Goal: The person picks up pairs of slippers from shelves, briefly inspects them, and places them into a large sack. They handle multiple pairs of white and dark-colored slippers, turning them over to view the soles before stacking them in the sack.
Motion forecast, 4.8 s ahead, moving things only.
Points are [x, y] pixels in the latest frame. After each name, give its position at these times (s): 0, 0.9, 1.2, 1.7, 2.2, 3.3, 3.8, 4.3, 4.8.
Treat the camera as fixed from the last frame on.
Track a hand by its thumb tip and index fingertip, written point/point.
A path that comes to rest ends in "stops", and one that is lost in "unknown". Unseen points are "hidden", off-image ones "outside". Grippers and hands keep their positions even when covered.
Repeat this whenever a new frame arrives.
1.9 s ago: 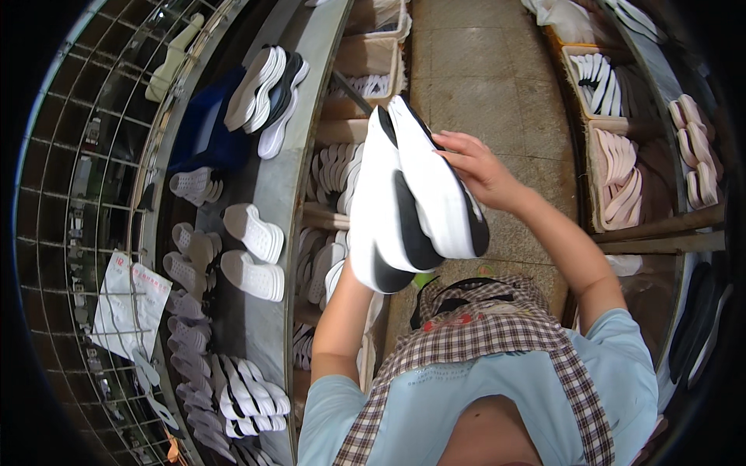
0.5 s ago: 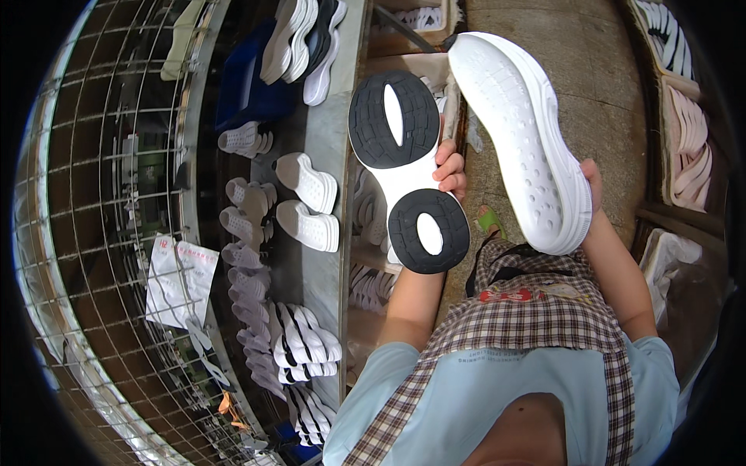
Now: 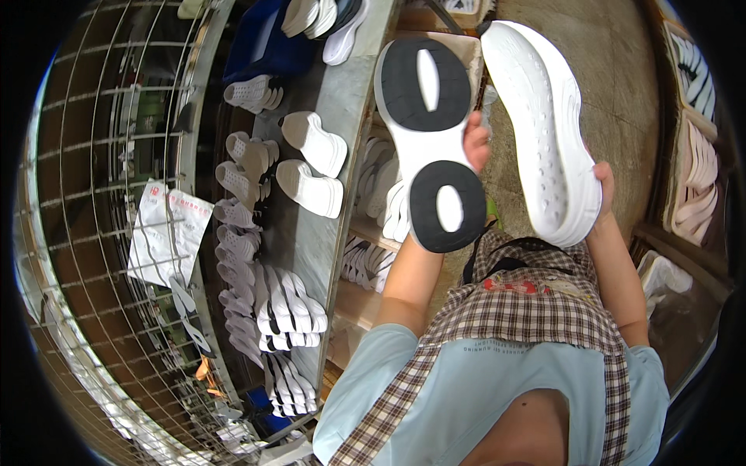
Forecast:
stack of white soles with black treads: [429, 147] [279, 142] [294, 140] stops
stack of white soles with black treads: [252, 93] [252, 93] [252, 93] [268, 92] [266, 97] [388, 82] [447, 186] [452, 217] [426, 209]
left hand: [439, 125]/[470, 110] [264, 139]/[277, 133] [284, 143]/[299, 141] [257, 100]/[266, 107] [256, 100]/[263, 100] [368, 140]/[394, 128] [416, 184]/[415, 152] [461, 208]/[469, 189] [411, 194]/[413, 173]
right hand: [595, 171]/[554, 128] [482, 167]/[474, 164] [473, 163]/[468, 164] [475, 145]/[472, 150] [466, 160]/[466, 164] [503, 110]/[477, 119] [507, 178]/[468, 156] [492, 183]/[469, 205] [463, 213]/[457, 188]

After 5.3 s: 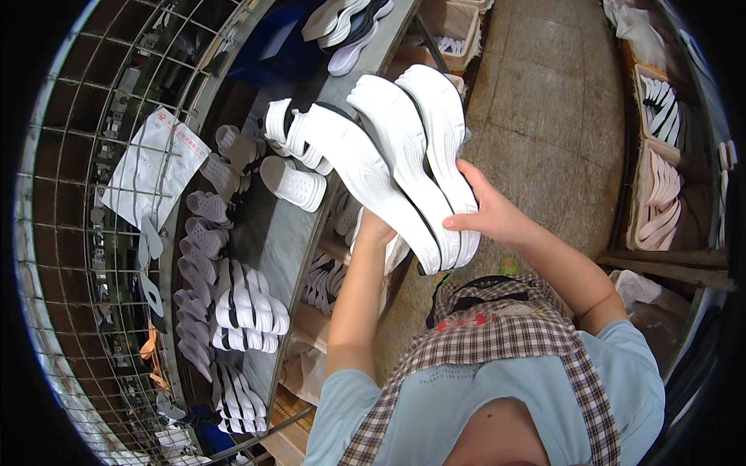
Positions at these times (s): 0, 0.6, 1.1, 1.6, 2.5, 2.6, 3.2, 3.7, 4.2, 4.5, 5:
stack of white soles with black treads: [284, 126] [284, 126] [284, 126] [284, 126] [284, 126] [284, 126] [292, 129] [421, 207] [461, 291] [477, 302] [417, 255]
stack of white soles with black treads: [402, 163] [437, 199] [395, 209] [380, 208] [433, 198] [430, 194] [461, 199] [460, 216] [482, 265] [484, 280] [411, 212]
left hand: [405, 189]/[405, 167] [404, 183]/[423, 176] [375, 210]/[421, 189] [379, 189]/[402, 195] [417, 180]/[411, 170] [418, 188]/[401, 170] [270, 128]/[282, 130] [412, 208]/[397, 194] [408, 260]/[418, 236] [424, 300]/[432, 286] [352, 254]/[355, 248]
right hand: [444, 224]/[448, 162] [480, 180]/[461, 167] [534, 176]/[483, 157] [516, 190]/[470, 179] [467, 196]/[448, 182] [460, 198]/[442, 183] [474, 200]/[468, 189] [455, 199]/[445, 203] [474, 249]/[466, 264] [474, 265]/[473, 281] [427, 171]/[421, 182]

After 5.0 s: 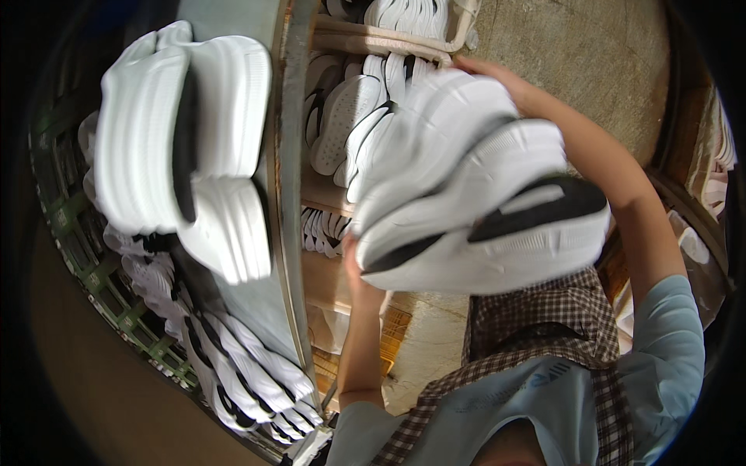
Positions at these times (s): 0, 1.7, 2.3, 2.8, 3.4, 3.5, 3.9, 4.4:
stack of white soles with black treads: [113, 202] [113, 202] [159, 217] [186, 299] [426, 411] [457, 397] [548, 348] [559, 323]
left hand: [361, 250]/[361, 231] [415, 211]/[399, 190] [149, 220]/[158, 201] [255, 307]/[251, 289] [451, 421]/[400, 360] [454, 400]/[399, 332] [522, 316]/[560, 267] [547, 293]/[570, 243]
right hand: [466, 65]/[450, 81] [481, 205]/[481, 191] [603, 230]/[603, 224] [500, 217]/[496, 199] [485, 341]/[436, 300] [527, 333]/[470, 298] [658, 275]/[573, 263] [649, 255]/[579, 246]

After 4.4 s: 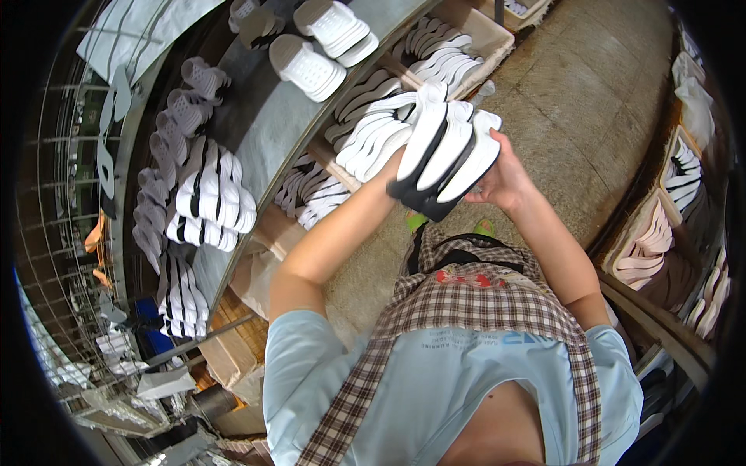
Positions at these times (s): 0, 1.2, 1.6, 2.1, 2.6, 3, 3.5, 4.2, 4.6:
stack of white soles with black treads: [443, 151] [469, 129] [451, 131] [474, 136] [391, 130] [456, 148] [283, 197] [285, 74] [305, 62]
left hand: [437, 126]/[455, 135] [442, 114]/[460, 117] [442, 130]/[461, 129] [434, 129]/[447, 130] [398, 118]/[424, 116] [424, 139]/[446, 138] [278, 185]/[295, 158] [256, 71]/[278, 60] [275, 55]/[299, 59]
right hand: [488, 130]/[462, 145] [516, 136]/[502, 99] [516, 173]/[497, 123] [533, 184]/[503, 129] [551, 179]/[509, 137] [508, 184]/[470, 145] [339, 74]/[355, 84] [350, 97]/[366, 98] [357, 84]/[365, 93]

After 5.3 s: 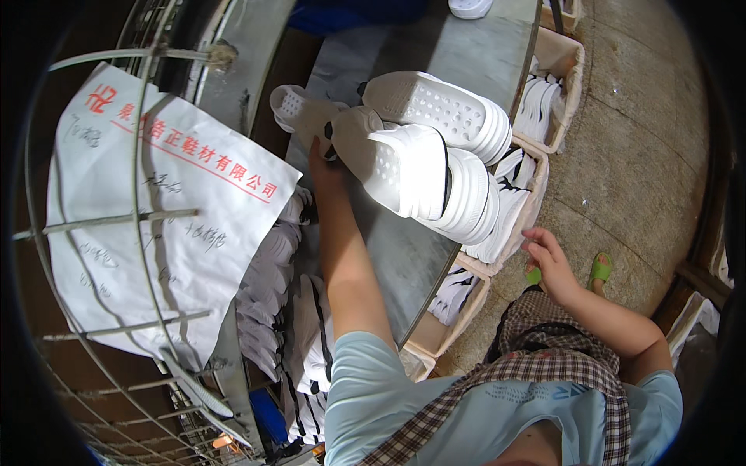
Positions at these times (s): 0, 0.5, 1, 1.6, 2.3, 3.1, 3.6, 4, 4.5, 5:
stack of white soles with black treads: [305, 116] [335, 214] [478, 350] [610, 302] [617, 300] [641, 233] [652, 302] [629, 338] [603, 341] [594, 332]
left hand: [315, 136]/[331, 131] [340, 245]/[344, 238] [477, 392]/[471, 361] [551, 284]/[559, 255] [606, 265]/[616, 247] [594, 254]/[584, 224] [623, 266]/[631, 252] [597, 292]/[622, 265] [593, 296]/[613, 305] [578, 285]/[609, 292]
right hand: [529, 245]/[524, 233] [511, 286]/[506, 279] [512, 337]/[489, 306] [633, 337]/[632, 262] [649, 244]/[613, 263] [655, 280]/[656, 231] [682, 294]/[663, 258] [706, 274]/[673, 234] [691, 265]/[661, 238] [688, 265]/[653, 234]

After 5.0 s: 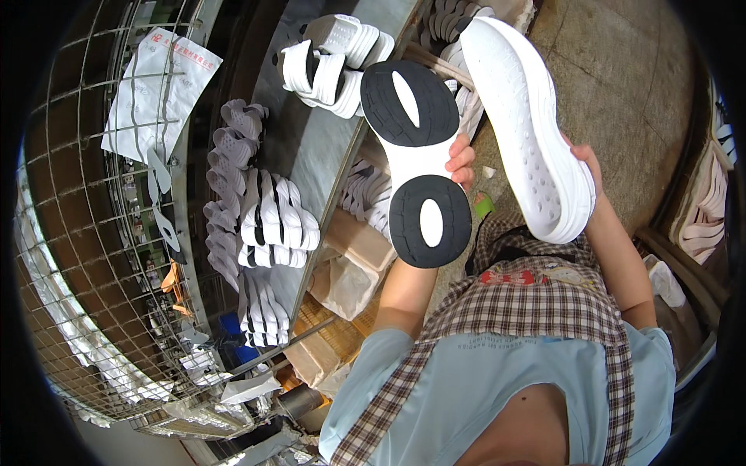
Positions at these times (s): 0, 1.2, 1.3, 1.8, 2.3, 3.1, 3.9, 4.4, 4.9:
stack of white soles with black treads: [311, 72] [313, 75] [312, 72] [400, 198] [344, 131] [352, 76] [359, 74] stops
stack of white soles with black treads: [416, 163] [526, 140] [525, 140] [540, 157] [539, 201] [516, 192] [404, 136] [313, 100] [333, 89]
left hand: [413, 136]/[447, 145] [292, 70]/[309, 82] [291, 72]/[304, 78] [382, 222]/[390, 193] [337, 139]/[317, 138] [357, 107]/[337, 87] [402, 147]/[392, 148] [318, 100]/[285, 102] [346, 118]/[337, 117]
right hand: [574, 150]/[533, 124] [571, 123]/[522, 106] [566, 122]/[524, 107] [558, 145]/[535, 142] [550, 182]/[542, 186] [531, 186]/[525, 192] [431, 135]/[426, 117] [481, 216]/[476, 208] [497, 205]/[498, 200]

